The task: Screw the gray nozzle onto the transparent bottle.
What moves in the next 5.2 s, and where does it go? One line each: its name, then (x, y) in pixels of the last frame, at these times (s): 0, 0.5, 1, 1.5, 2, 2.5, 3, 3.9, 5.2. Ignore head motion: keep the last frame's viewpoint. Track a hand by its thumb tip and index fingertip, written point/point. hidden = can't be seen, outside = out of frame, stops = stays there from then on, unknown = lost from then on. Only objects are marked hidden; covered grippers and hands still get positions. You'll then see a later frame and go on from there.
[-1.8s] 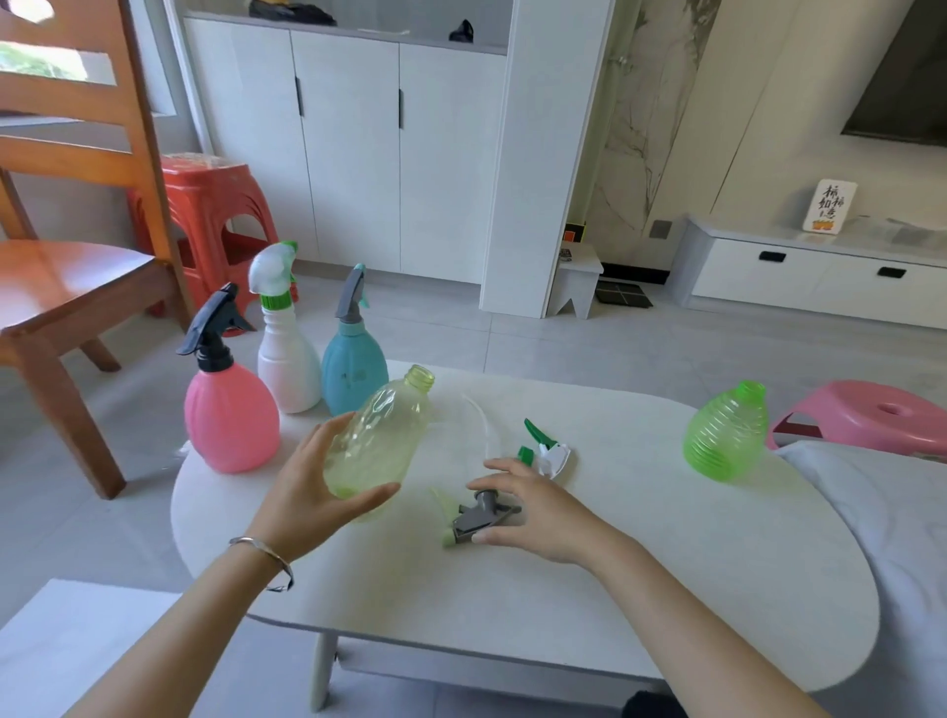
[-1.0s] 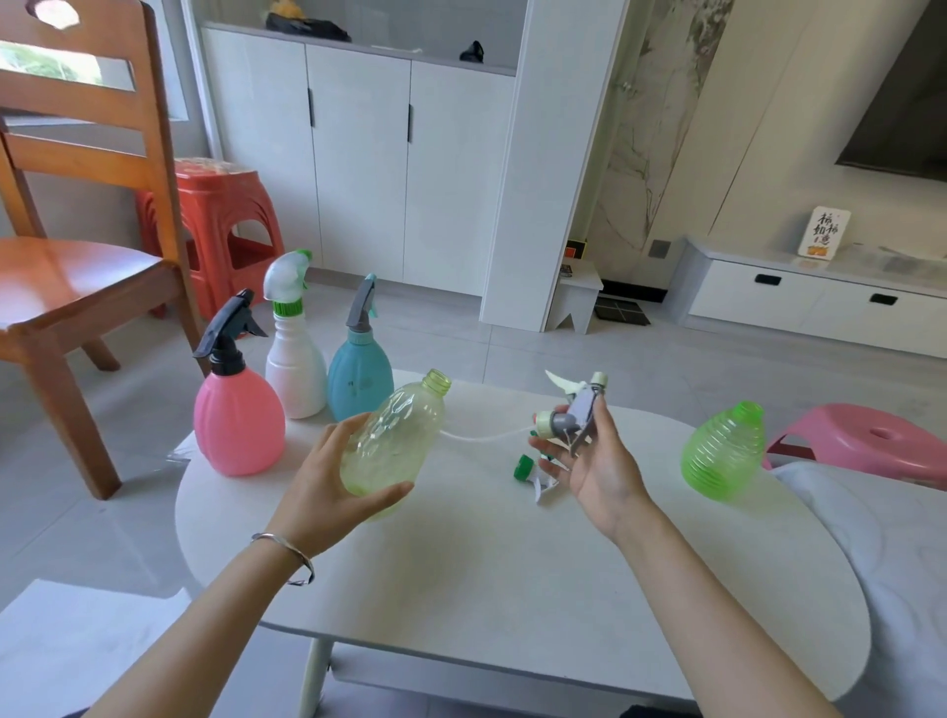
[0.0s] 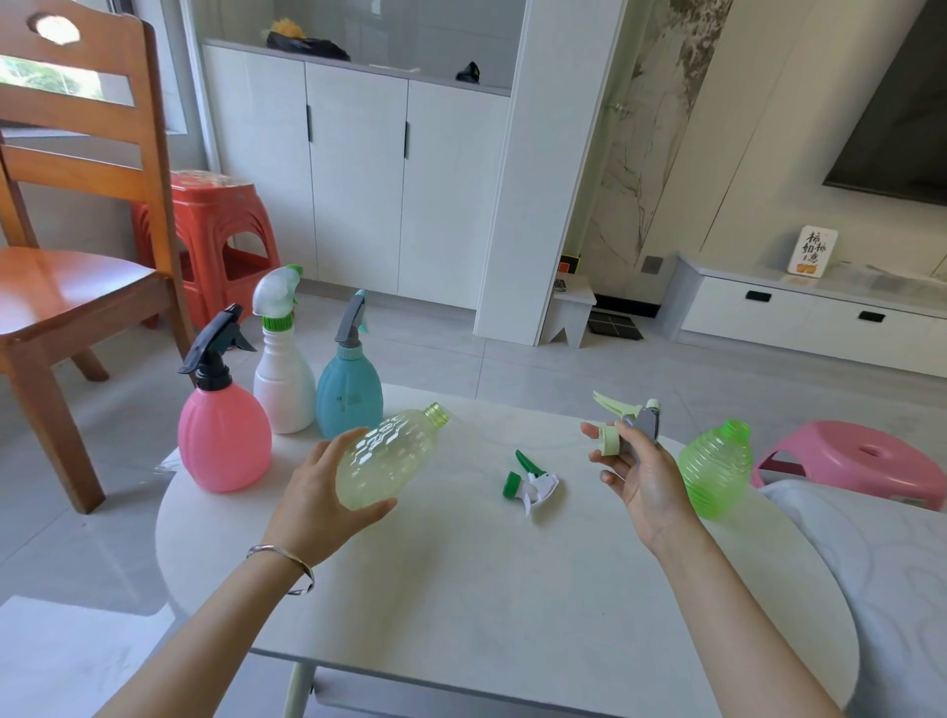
transparent pale yellow-green bottle: (388, 459) (426, 479) (440, 474) (441, 473) (448, 457) (447, 456) (447, 443) (436, 450) (450, 456)
gray spray nozzle with pale green trigger: (633, 423) (598, 423) (552, 416) (554, 389) (555, 388) (556, 390) (562, 399) (553, 396) (565, 389)
left hand: (395, 502)/(367, 430) (418, 523)/(414, 435) (439, 521)/(426, 438) (417, 444)/(435, 463) (418, 440)/(431, 435) (416, 432)/(432, 462) (411, 444)/(419, 433) (391, 417)/(408, 422) (428, 464)/(435, 448)
right hand: (613, 421)/(613, 425) (564, 434)/(568, 428) (521, 450)/(524, 431) (528, 426)/(524, 397) (532, 414)/(526, 400) (530, 414)/(525, 397) (534, 411)/(535, 404) (518, 423)/(517, 412) (530, 402)/(530, 415)

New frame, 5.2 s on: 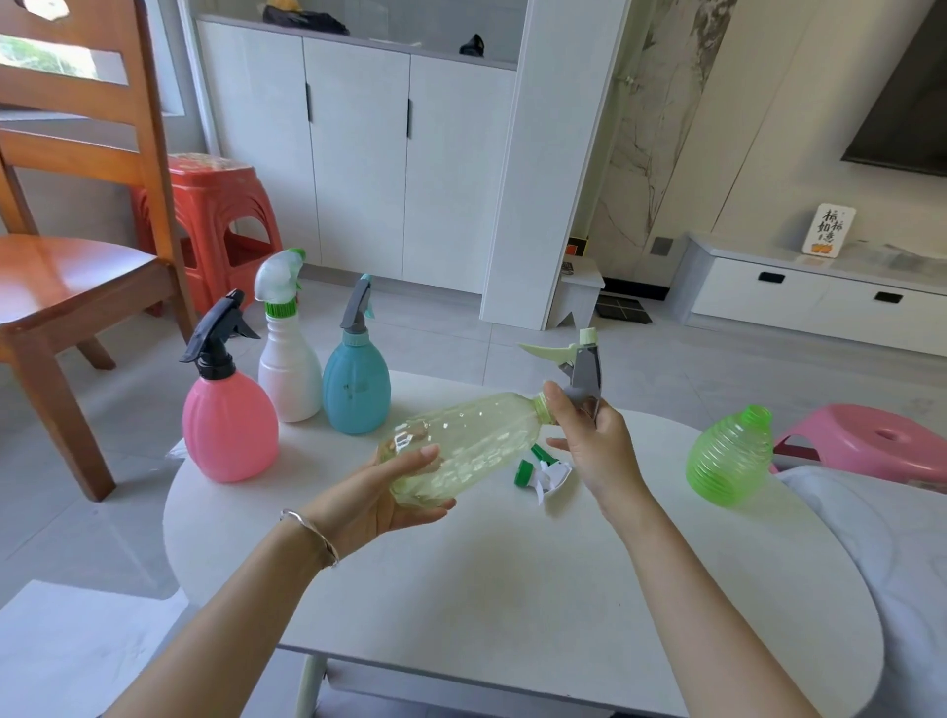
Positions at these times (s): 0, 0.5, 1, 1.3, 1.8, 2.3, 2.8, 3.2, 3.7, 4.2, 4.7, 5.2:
transparent pale yellow-green bottle: (462, 446) (466, 447) (466, 441) (473, 471) (466, 469) (472, 464) (484, 493) (459, 489) (450, 466) (369, 425) (326, 407) (317, 427)
gray spray nozzle with pale green trigger: (582, 376) (578, 374) (578, 366) (568, 367) (534, 356) (530, 347) (508, 343) (513, 345) (504, 338) (375, 283) (343, 290) (328, 333)
left hand: (440, 455)/(446, 437) (439, 445)/(455, 443) (433, 427)/(451, 438) (476, 479)/(453, 410) (498, 496)/(470, 420) (513, 486)/(479, 417) (501, 472)/(506, 449) (472, 460)/(486, 438) (485, 478)/(463, 419) (375, 410)/(378, 367) (252, 373)/(157, 317) (258, 432)/(205, 385)
right hand: (545, 389)/(545, 403) (544, 391)/(539, 396) (543, 383)/(529, 372) (525, 388)/(534, 396) (502, 392)/(509, 378) (500, 380)/(497, 375) (504, 376)/(484, 377) (501, 374)/(475, 369) (482, 370)/(468, 368) (374, 420)/(390, 366) (299, 465)/(342, 385) (294, 479)/(334, 415)

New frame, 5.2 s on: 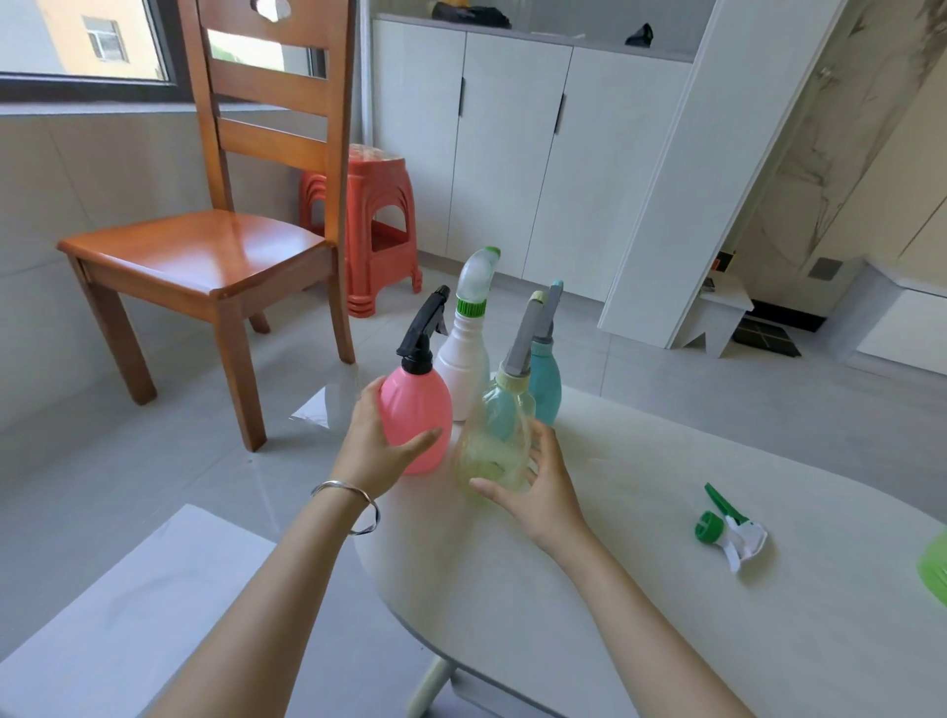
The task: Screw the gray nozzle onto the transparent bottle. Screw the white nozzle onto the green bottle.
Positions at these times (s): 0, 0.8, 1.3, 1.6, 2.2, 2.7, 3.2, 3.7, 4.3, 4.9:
green ribbed bottle: (935, 565) (935, 565) (935, 565) (935, 565) (935, 565) (879, 507) (633, 450) (597, 450) (586, 447) (593, 462)
white spray nozzle with green trigger: (735, 534) (735, 534) (735, 534) (735, 534) (735, 534) (735, 534) (735, 534) (724, 528) (855, 538) (936, 552)
left hand: (439, 430)/(393, 374) (443, 429)/(395, 374) (490, 386)/(418, 320) (661, 475)/(619, 381) (787, 547)/(741, 457) (814, 560)/(767, 465) (721, 525)/(663, 438) (669, 522)/(614, 431) (645, 512)/(591, 433) (645, 532)/(605, 444)
right hand: (471, 486)/(510, 425) (461, 478)/(509, 415) (533, 459)/(589, 397) (704, 470)/(770, 412) outside (896, 521)/outside (749, 522)/(746, 484) (701, 553)/(704, 497) (827, 504)/(829, 505) (900, 526)/(904, 538)

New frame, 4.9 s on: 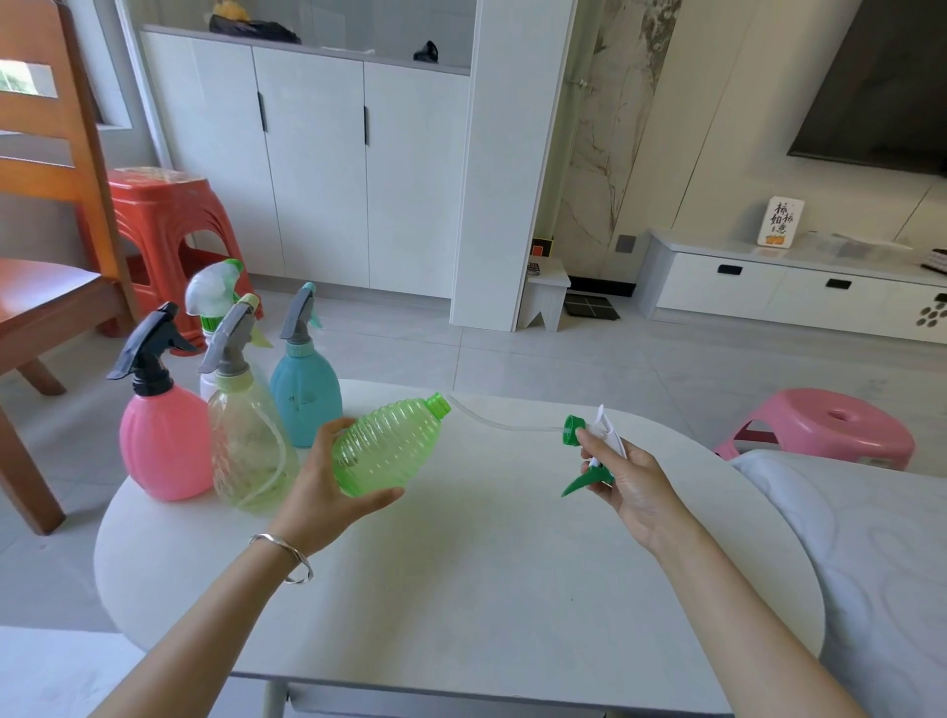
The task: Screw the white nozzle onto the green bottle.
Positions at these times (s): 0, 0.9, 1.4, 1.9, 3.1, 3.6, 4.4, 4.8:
green ribbed bottle: (386, 446) (429, 473) (424, 491) (439, 469) (435, 450) (434, 459) (427, 468) (433, 476)
white spray nozzle with green trigger: (599, 446) (548, 448) (538, 450) (554, 433) (543, 434) stops
left hand: (400, 494)/(359, 425) (406, 463)/(411, 455) (389, 445)/(423, 524) (430, 497)/(424, 444) (411, 436)/(415, 423) (431, 496)/(415, 426) (388, 426)/(421, 425) (410, 468)/(430, 445)
right hand: (575, 433)/(582, 441) (517, 455)/(514, 437) (504, 468)/(501, 438) (518, 441)/(519, 423) (513, 436)/(510, 432) (510, 441)/(508, 436) (502, 442)/(501, 437) (508, 447)/(508, 444)

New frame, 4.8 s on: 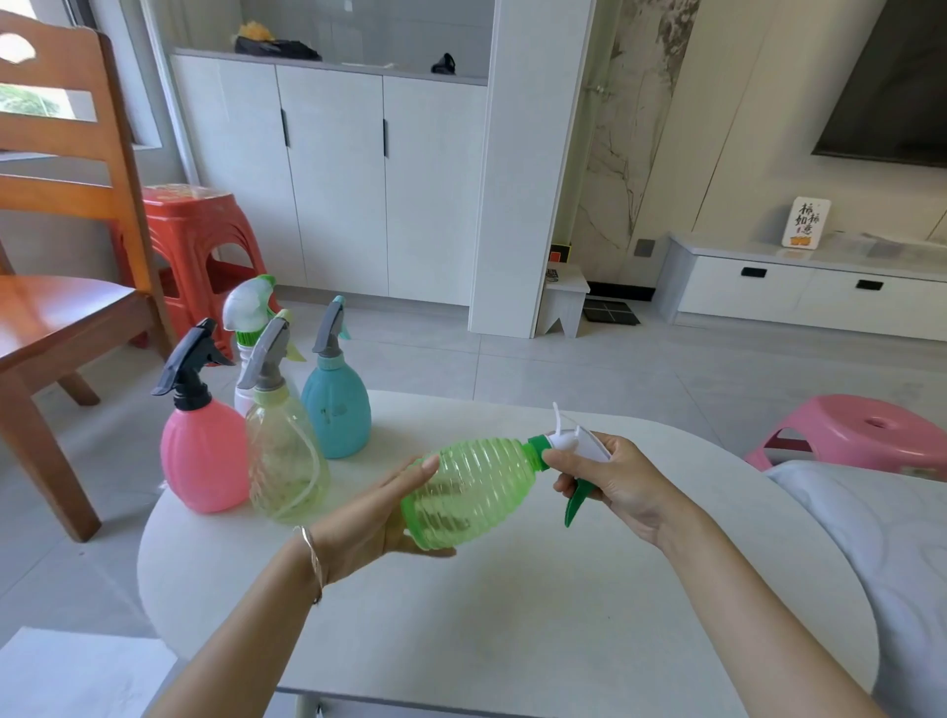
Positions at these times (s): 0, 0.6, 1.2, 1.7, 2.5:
green ribbed bottle: (468, 490) (463, 513) (489, 507) (467, 487) (159, 536)
white spray nozzle with green trigger: (577, 450) (571, 451) (539, 409) (511, 379) (159, 417)
left hand: (449, 483)/(464, 459) (444, 478)/(477, 482) (504, 542)/(491, 468) (494, 524)/(467, 444) (175, 575)/(151, 477)
right hand: (545, 461)/(543, 458) (541, 466)/(533, 457) (513, 418)/(494, 423) (488, 392)/(470, 394) (190, 535)/(193, 476)

